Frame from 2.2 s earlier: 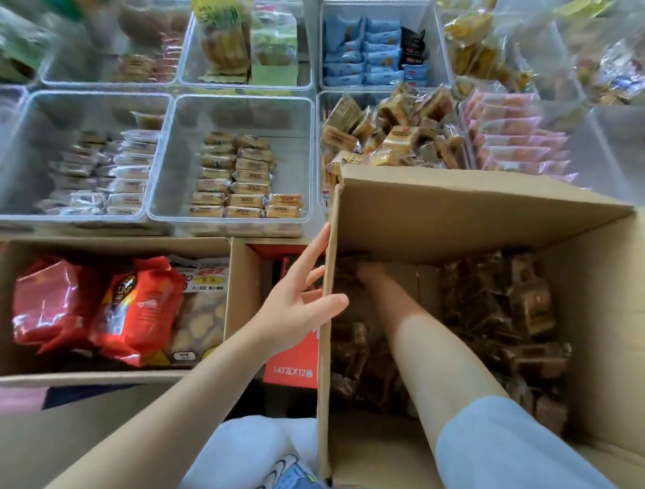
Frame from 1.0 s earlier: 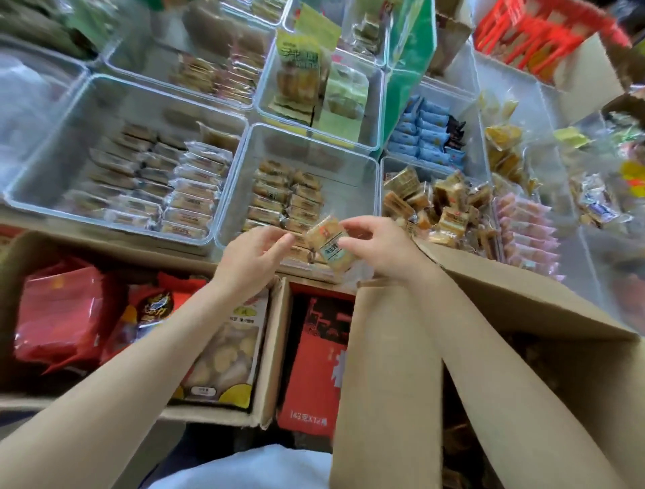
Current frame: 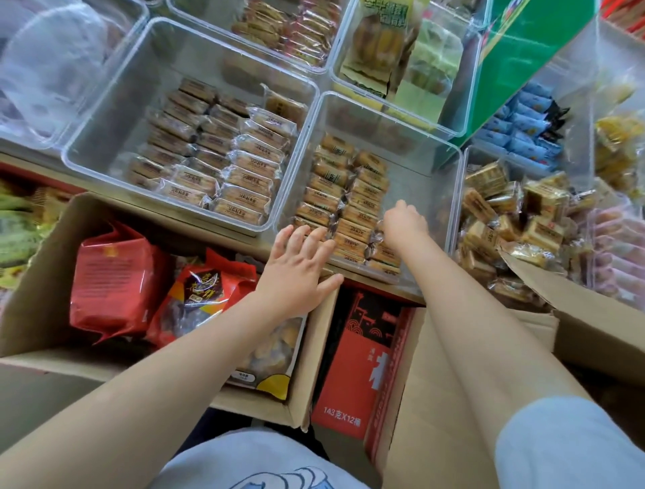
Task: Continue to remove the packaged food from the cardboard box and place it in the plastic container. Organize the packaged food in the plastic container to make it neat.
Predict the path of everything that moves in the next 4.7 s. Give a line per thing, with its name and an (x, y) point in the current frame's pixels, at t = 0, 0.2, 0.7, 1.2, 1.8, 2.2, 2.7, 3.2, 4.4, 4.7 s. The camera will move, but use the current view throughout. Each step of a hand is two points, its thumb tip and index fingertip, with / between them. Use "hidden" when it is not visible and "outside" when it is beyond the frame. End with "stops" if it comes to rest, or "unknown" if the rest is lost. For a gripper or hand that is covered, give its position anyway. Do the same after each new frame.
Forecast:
yellow snack packet with green label: (382, 226) (387, 228) (395, 230) stops
yellow snack packet with green label: hidden hidden hidden hidden hidden (480, 374) (538, 343) (425, 178) (398, 216) (398, 216)
brown cardboard box flap: (443, 413) (443, 413) (443, 413) (442, 416) (458, 429) (454, 425) (453, 431) (453, 431) (453, 431) (471, 444)
left hand: (342, 270)/(333, 237) (344, 271)/(334, 238) (471, 372)/(461, 323) (536, 479)/(526, 385) (555, 488)/(550, 402) (552, 484)/(529, 386) (566, 387)/(541, 329) (328, 257)/(320, 251) (374, 279)/(363, 256) (571, 475)/(527, 360)
right hand: (396, 229)/(395, 219) (396, 235)/(397, 216) (630, 369)/(605, 371) (459, 412)/(450, 397) (423, 419)/(421, 396) (500, 388)/(499, 389) (557, 377)/(540, 331) (438, 189)/(435, 168) (575, 299)/(549, 289) (573, 378)/(554, 377)

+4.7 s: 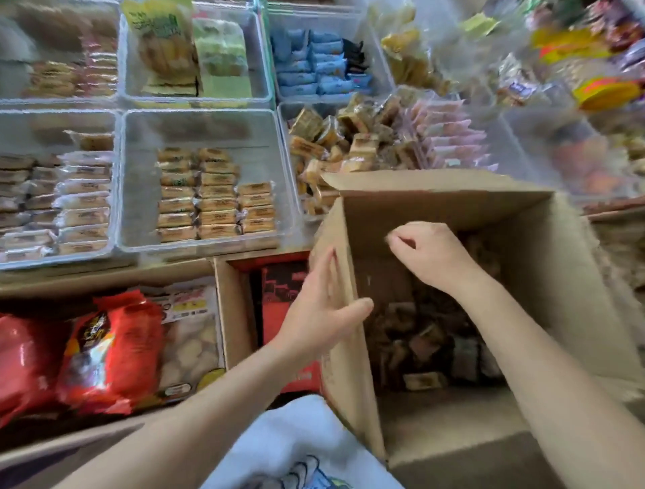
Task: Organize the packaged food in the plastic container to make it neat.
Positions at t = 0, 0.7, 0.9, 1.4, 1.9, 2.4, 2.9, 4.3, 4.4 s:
brown snack packet: hidden hidden (344, 271) (357, 227) (136, 262) outside (9, 221) hidden hidden
brown cardboard box flap: (348, 328) (339, 324) (342, 327) (327, 350) (327, 350) (327, 350) hidden (346, 328) (347, 325)
left hand: (379, 301)/(338, 239) (361, 299)/(333, 244) (362, 297)/(335, 241) (352, 266)/(336, 243) (128, 236)/(110, 207) outside outside (367, 300)/(338, 242) (364, 300)/(338, 244)
right hand: (390, 236)/(387, 245) (328, 333)/(327, 324) (342, 285)/(337, 269) (368, 220)/(356, 187) (154, 260)/(155, 243) (4, 202)/(5, 191) (27, 226)/(21, 215) (378, 279)/(374, 279) (367, 293)/(365, 293)

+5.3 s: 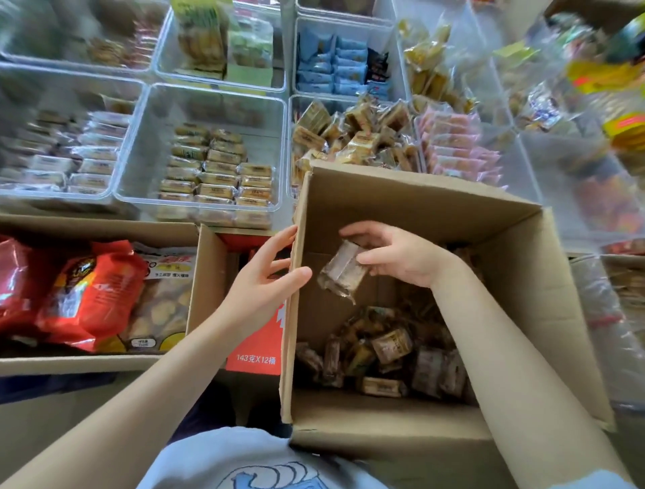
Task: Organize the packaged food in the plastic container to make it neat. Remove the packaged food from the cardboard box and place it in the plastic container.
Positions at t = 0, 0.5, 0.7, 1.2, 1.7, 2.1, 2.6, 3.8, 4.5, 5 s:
brown snack packet: (344, 269) (272, 214) (189, 206) (21, 114) (43, 154) (54, 151) stops
yellow snack packet with green label: hidden hidden hidden hidden hidden hidden hidden (351, 237) (221, 113) (238, 147)
brown cardboard box flap: (295, 302) (266, 320) (266, 320) (266, 320) (266, 320) (266, 320) (266, 320) (295, 304) (284, 284) (284, 284)
left hand: (311, 268)/(300, 222) (238, 187)/(246, 181) (143, 162)/(168, 181) (13, 229)/outside (1, 237)/outside outside (259, 254)/(263, 217) (317, 260)/(301, 216) (187, 182)/(180, 159) (184, 183)/(178, 163)
right hand: (357, 259)/(341, 235) (295, 188)/(270, 221) (199, 177)/(196, 206) (18, 122)/(33, 111) (46, 149)/(46, 142) (41, 163)/(51, 157) (290, 164)/(281, 165) (367, 249)/(349, 240) (231, 126)/(235, 115) (253, 148)/(252, 146)

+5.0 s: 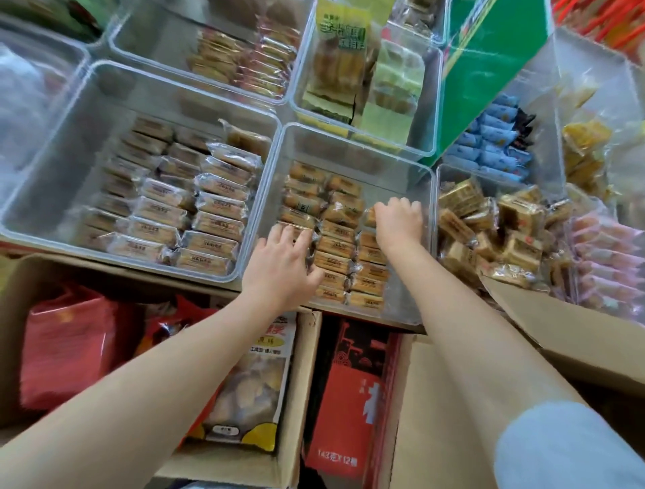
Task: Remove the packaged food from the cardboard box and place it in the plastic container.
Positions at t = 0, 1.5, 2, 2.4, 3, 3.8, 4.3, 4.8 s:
brown snack packet: hidden hidden hidden hidden hidden hidden (584, 468) (224, 263)
brown cardboard box flap: (443, 423) (443, 423) (443, 423) (443, 423) (435, 466) (439, 461) (426, 458) (426, 458)
left hand: (315, 263)/(303, 228) (312, 262)/(299, 251) (311, 261)/(298, 251) (311, 261)/(296, 256) (517, 475)/(503, 397) outside/(530, 429) (400, 401)/(385, 343) (136, 250)/(117, 223)
right hand: (386, 220)/(381, 213) (334, 200)/(382, 198) (326, 208)/(365, 200) (334, 224)/(372, 208) (601, 446)/(574, 444) outside/(472, 470) (585, 427)/(510, 403) (185, 244)/(213, 239)

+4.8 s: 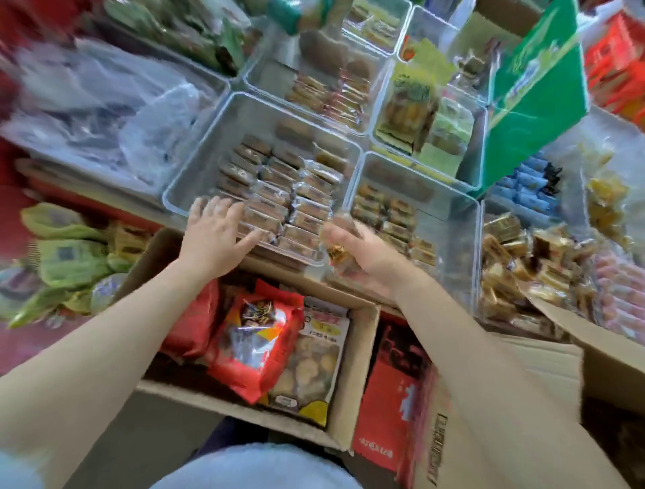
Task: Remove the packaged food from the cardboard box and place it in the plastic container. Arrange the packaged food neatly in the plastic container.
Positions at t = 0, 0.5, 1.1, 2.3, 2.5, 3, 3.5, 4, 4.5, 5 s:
brown snack packet: (341, 245) (263, 156) hidden hidden hidden hidden (277, 180) stops
yellow snack packet with green label: hidden hidden hidden hidden hidden (635, 438) (491, 337) (452, 232) (420, 227) (421, 229)
brown cardboard box flap: (474, 423) hidden hidden (506, 457) (505, 461) (496, 450) stops
left hand: (261, 231)/(239, 211) (253, 230)/(242, 208) (253, 229)/(244, 205) (591, 481)/(552, 385) (585, 476)/(552, 385) outside (505, 319)/(484, 296) (382, 256)/(376, 232) (377, 258)/(368, 240) (376, 258)/(365, 246)
right hand: (323, 226)/(327, 229) (266, 164)/(261, 141) (252, 201)/(270, 170) (514, 436)/(503, 428) (493, 456)/(486, 437) outside/(598, 421) (489, 369)/(505, 318) (462, 233)/(461, 234) (439, 231)/(432, 217) (408, 229)/(416, 222)

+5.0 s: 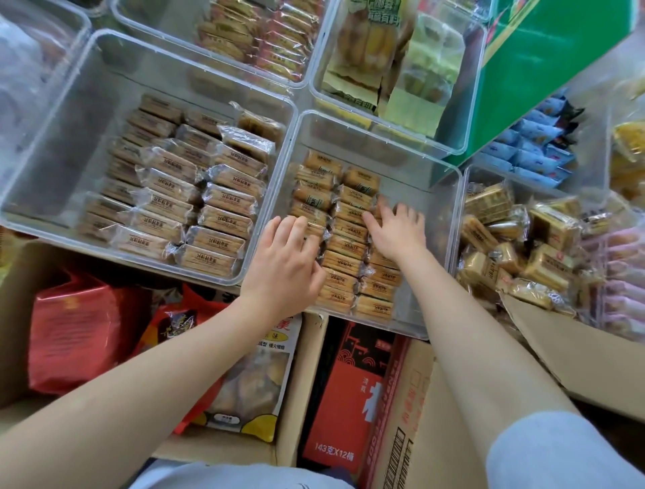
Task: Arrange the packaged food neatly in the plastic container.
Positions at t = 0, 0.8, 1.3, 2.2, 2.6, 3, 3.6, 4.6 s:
yellow snack packet with green label: hidden hidden hidden outside (560, 421) (425, 223) (390, 195) (442, 268)
brown cardboard box flap: (438, 429) (438, 429) (415, 434) (423, 451) (436, 459) stops
left hand: (313, 263)/(304, 245) (476, 474)/(462, 407) outside/(515, 475) outside/(520, 473) (422, 383)/(402, 326) (318, 278)/(309, 244) (311, 278)/(298, 257) (421, 388)/(424, 352)
right hand: (368, 210)/(383, 198) outside/(605, 485) (478, 453)/(468, 445) outside (569, 438)/(578, 425) (442, 239)/(450, 242) (403, 206)/(394, 188) outside/(614, 485)

